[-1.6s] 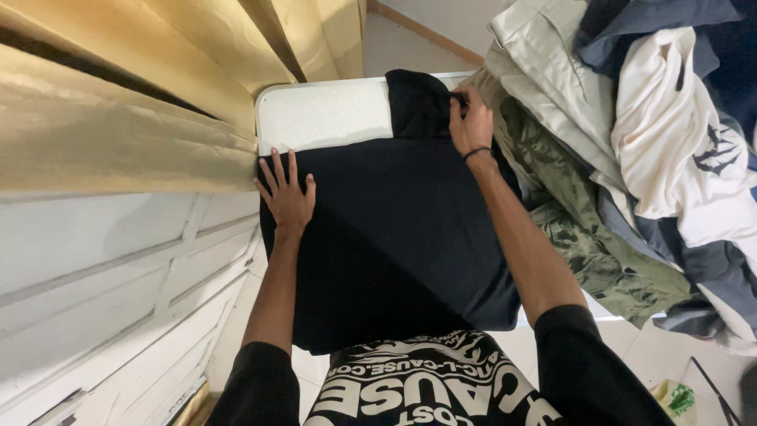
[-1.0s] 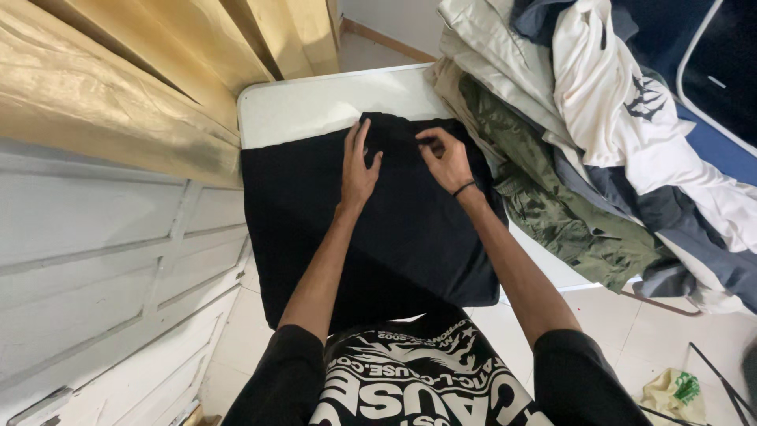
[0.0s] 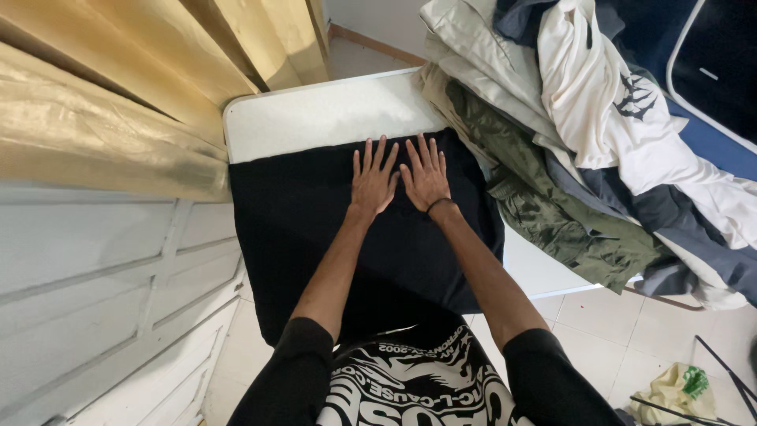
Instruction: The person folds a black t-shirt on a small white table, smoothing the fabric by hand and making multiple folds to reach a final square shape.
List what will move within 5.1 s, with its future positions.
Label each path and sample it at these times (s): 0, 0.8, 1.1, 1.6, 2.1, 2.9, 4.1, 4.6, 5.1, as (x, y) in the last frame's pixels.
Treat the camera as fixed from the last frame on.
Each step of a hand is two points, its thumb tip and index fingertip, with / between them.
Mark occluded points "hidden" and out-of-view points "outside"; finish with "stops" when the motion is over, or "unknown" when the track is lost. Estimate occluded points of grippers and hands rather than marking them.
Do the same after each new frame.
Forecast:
black t-shirt: (369, 234) (374, 233) (373, 232) (368, 239) (363, 241) (367, 241) (366, 244) (372, 251) (368, 257)
left hand: (398, 175)/(396, 146) (394, 173)/(381, 143) (375, 184)/(365, 157) (262, 198)/(239, 180) (357, 229)/(347, 204) (313, 264)/(296, 242) (288, 204)/(271, 181) (260, 202)/(256, 185) (222, 221)/(218, 209)
right hand: (402, 168)/(411, 141) (414, 154)/(438, 132) (395, 172)/(407, 144) (411, 172)/(428, 144) (392, 206)/(404, 176) (425, 222)/(441, 197) (433, 163)/(429, 143) (444, 162)/(436, 150) (448, 169)/(445, 159)

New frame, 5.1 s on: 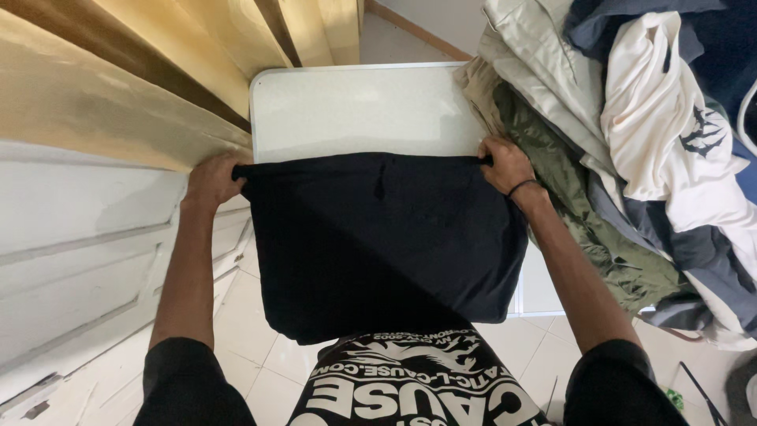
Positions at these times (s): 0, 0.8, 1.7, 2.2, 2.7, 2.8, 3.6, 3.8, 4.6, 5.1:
black t-shirt: (386, 243) (382, 249) (381, 254) (384, 255) (386, 252) (384, 255) (387, 259) (391, 262) (381, 263) (379, 263)
left hand: (242, 182)/(240, 169) (218, 212)/(213, 205) (222, 239)/(216, 233) (355, 217)/(352, 189) (321, 209)/(306, 181) (329, 211)/(315, 183) (241, 202)/(239, 192) (250, 209)/(257, 189) (209, 220)/(204, 211) (200, 215)/(194, 211)
right hand: (484, 167)/(484, 156) (491, 214)/(493, 199) (510, 217)/(503, 201) (429, 209)/(436, 182) (466, 193)/(495, 176) (445, 199)/(464, 177) (448, 204)/(460, 179) (439, 203)/(447, 178) stops

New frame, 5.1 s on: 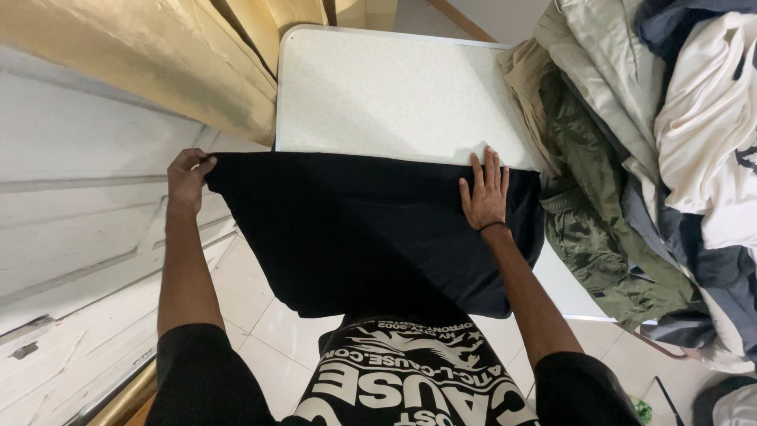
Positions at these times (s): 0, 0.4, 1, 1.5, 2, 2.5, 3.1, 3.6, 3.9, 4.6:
black t-shirt: (390, 234) (402, 235) (402, 225) (396, 228) (396, 225) (393, 229) (393, 225) (395, 217) (398, 214) (389, 214)
left hand: (212, 161)/(206, 156) (229, 152)/(220, 143) (311, 174)/(298, 145) (369, 221)/(366, 192) (317, 222)/(305, 195) (376, 281)/(376, 251) (298, 281)/(288, 250) (265, 271)/(287, 264) (252, 269)/(252, 260) (261, 274)/(239, 273)
right hand: (462, 181)/(476, 154) (462, 176)/(477, 151) (488, 181)/(508, 158) (427, 210)/(442, 183) (475, 223)/(496, 200) (429, 242)/(447, 219) (486, 272)/(513, 258) (485, 286)/(524, 311) (479, 291)/(485, 288) (459, 311)/(465, 306)

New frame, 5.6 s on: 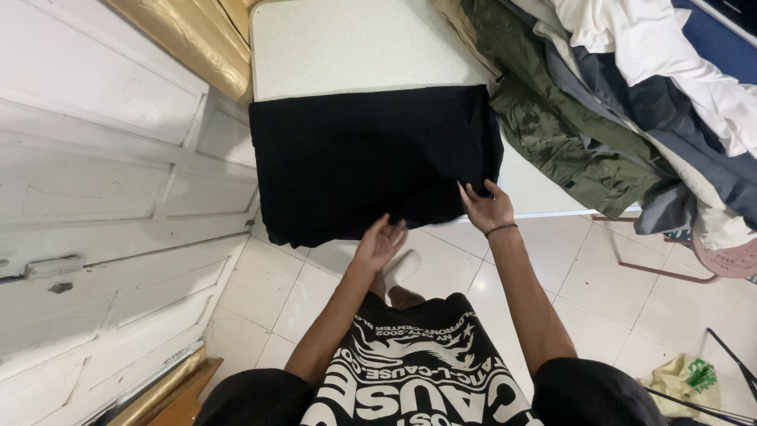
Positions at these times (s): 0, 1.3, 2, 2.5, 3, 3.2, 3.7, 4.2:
left hand: (390, 219)/(395, 218) (376, 193)/(373, 195) (420, 224)/(414, 189) (415, 210)/(404, 180) (419, 212)/(408, 181) (418, 213)/(412, 186) (376, 236)/(366, 204) (298, 243)/(310, 214)
right hand: (483, 180)/(463, 186) (452, 188)/(464, 178) (439, 193)/(449, 169) (465, 177)/(487, 156) (441, 176)/(456, 153) (421, 198)/(428, 173) (432, 201)/(439, 176) (424, 233)/(434, 196)

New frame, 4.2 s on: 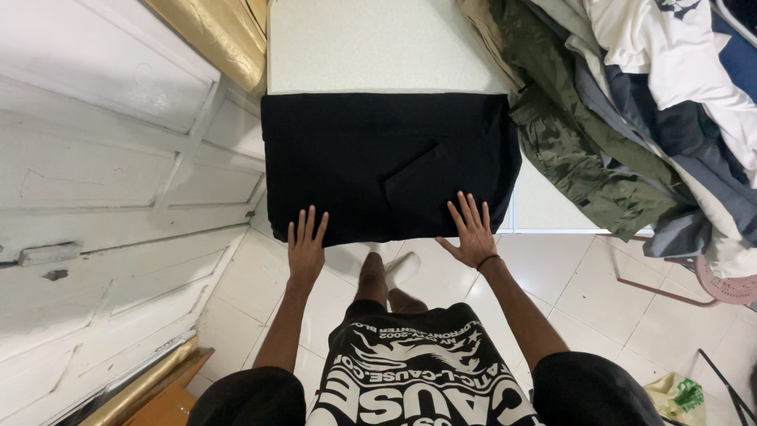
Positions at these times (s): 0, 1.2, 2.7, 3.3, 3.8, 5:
black t-shirt: (388, 168) (395, 169) (381, 150) (381, 149) (383, 149) (391, 152)
left hand: (310, 241)/(325, 212) (261, 238)/(255, 229) (239, 162)/(225, 154) (245, 180)/(250, 182) (224, 189)/(215, 185) (319, 162)/(314, 155)
right hand: (437, 239)/(450, 202) (489, 223)/(487, 218) (464, 167)/(470, 149) (412, 173)/(414, 151) (399, 166)/(405, 155) (389, 160)/(388, 150)

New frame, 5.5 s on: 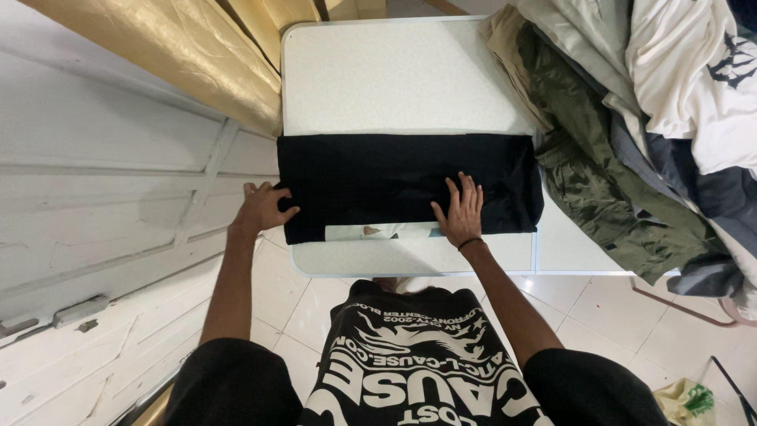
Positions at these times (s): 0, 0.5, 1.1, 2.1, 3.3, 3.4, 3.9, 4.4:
left hand: (296, 213)/(287, 200) (255, 194)/(244, 200) (221, 177)/(212, 176) (256, 213)/(251, 205) (297, 203)/(284, 185) (326, 195)/(319, 174) (431, 197)/(435, 171) (380, 187)/(376, 161)
right hand: (433, 202)/(449, 178) (489, 202)/(503, 192) (511, 197)/(517, 194) (531, 218)/(547, 213) (533, 193)/(528, 170) (528, 183)/(520, 159) (547, 166)/(564, 160) (494, 182)/(513, 157)

